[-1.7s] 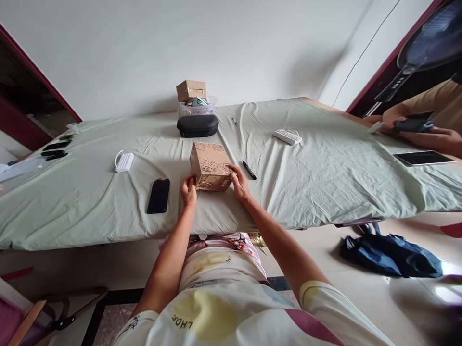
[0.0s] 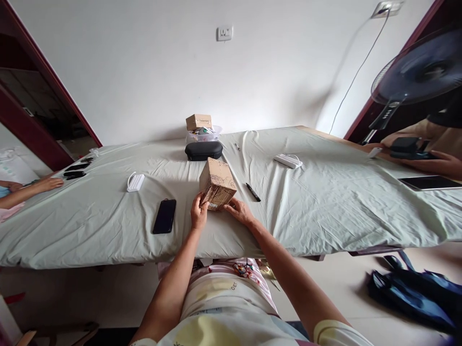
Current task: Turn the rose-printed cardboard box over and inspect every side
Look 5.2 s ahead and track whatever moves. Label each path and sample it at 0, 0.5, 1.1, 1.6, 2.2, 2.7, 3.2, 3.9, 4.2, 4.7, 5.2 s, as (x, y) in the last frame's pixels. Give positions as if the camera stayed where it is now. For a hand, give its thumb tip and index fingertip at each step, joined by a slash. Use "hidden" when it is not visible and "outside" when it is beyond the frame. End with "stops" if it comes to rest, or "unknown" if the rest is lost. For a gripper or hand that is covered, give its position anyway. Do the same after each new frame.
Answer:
left hand: (206, 200)/(203, 193) (201, 199)/(198, 193) (210, 209)/(199, 198) (199, 209)/(190, 196) (220, 206)/(213, 196) (205, 205)/(209, 198) (202, 207)/(197, 201) (201, 200)/(196, 195) (199, 201)/(196, 196) (201, 205)/(198, 198) (201, 200)/(190, 192)
right hand: (223, 205)/(224, 203) (231, 197)/(232, 194) (229, 207)/(230, 206) (220, 215)/(223, 217) (222, 208)/(218, 197) (234, 198)/(232, 187) (236, 203)/(235, 194) (240, 197)/(241, 189) (246, 194)/(246, 188) (236, 202)/(238, 190) (229, 206)/(236, 208)

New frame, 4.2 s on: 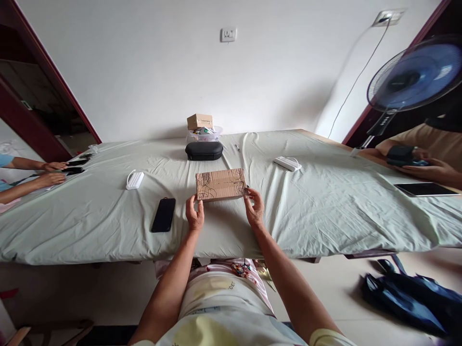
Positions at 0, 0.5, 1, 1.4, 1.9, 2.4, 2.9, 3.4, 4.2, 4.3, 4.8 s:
rose-printed cardboard box: (221, 185) (220, 184) (214, 189) (213, 189) (214, 188) (216, 188) (214, 188) (218, 187) (217, 193) (217, 193) (217, 189)
left hand: (199, 201)/(196, 196) (200, 205)/(198, 198) (200, 200)/(190, 192) (201, 199)/(198, 193) (215, 206)/(201, 190) (205, 201)/(206, 201) (203, 201)/(202, 193) (203, 202)/(202, 194) (209, 203)/(207, 198) (208, 203)/(208, 198) (220, 210)/(213, 197)
right hand: (245, 195)/(246, 189) (235, 202)/(237, 191) (229, 206)/(235, 209) (220, 214)/(220, 218) (228, 206)/(228, 202) (223, 209)/(230, 210) (227, 207)/(225, 210) (239, 198)/(239, 189) (233, 201)/(230, 192) (232, 201)/(230, 192) (221, 212)/(215, 201)

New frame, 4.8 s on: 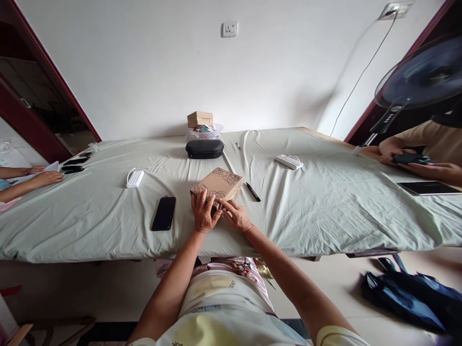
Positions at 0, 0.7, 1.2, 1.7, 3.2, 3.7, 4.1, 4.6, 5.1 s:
left hand: (221, 208)/(213, 196) (199, 202)/(204, 195) (203, 199)/(199, 195) (204, 201)/(197, 193) (208, 208)/(198, 190) (207, 200)/(196, 190) (199, 197)/(197, 194) (198, 203)/(197, 201) (197, 204)/(195, 203)
right hand: (222, 211)/(216, 199) (246, 192)/(245, 190) (235, 203)/(237, 199) (235, 203)/(237, 200) (236, 203)/(238, 200) (239, 198)/(242, 191) (238, 196)/(243, 195) (236, 205)/(238, 200) (237, 206)/(238, 202)

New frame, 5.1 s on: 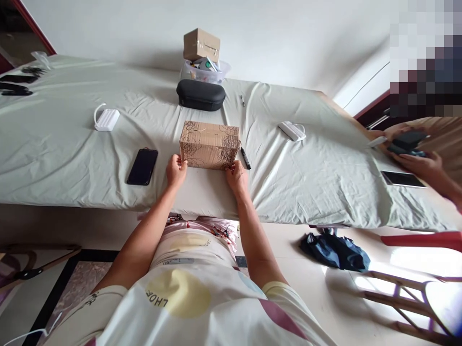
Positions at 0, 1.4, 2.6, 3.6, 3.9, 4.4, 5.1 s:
rose-printed cardboard box: (209, 145) (207, 143) (200, 149) (209, 149) stops
left hand: (184, 161)/(182, 160) (182, 157)/(183, 155) (185, 157)/(172, 144) (200, 164)/(199, 154) (203, 165)/(205, 157) (203, 164)/(191, 150) (199, 167)/(192, 151)
right hand: (227, 169)/(229, 165) (236, 163)/(236, 164) (209, 177)/(216, 181) (229, 164)/(232, 155) (203, 176)/(201, 163) (218, 166)/(223, 162) (225, 163)/(231, 148)

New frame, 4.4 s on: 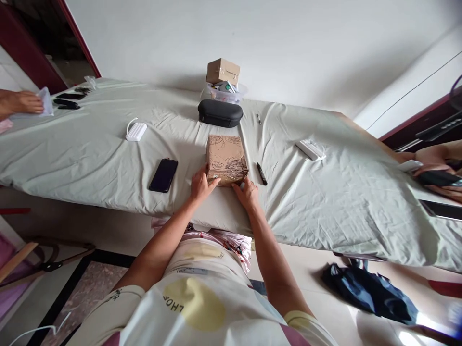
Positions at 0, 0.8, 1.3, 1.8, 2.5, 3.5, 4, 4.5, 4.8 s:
right hand: (234, 181)/(239, 177) (242, 178)/(248, 165) (245, 177)/(245, 168) (239, 178)/(240, 173) (230, 184)/(232, 186) (225, 189)/(221, 188) (224, 190)/(219, 185) (234, 183)/(229, 179) (221, 187)/(221, 170)

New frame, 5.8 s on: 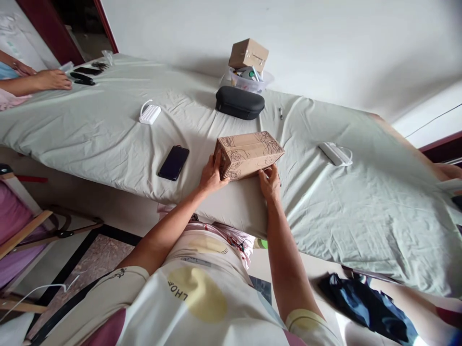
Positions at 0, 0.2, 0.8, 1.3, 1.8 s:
left hand: (228, 178)/(219, 150) (229, 181)/(218, 152) (223, 167)/(218, 148) (219, 163)/(217, 150) (223, 165)/(214, 151)

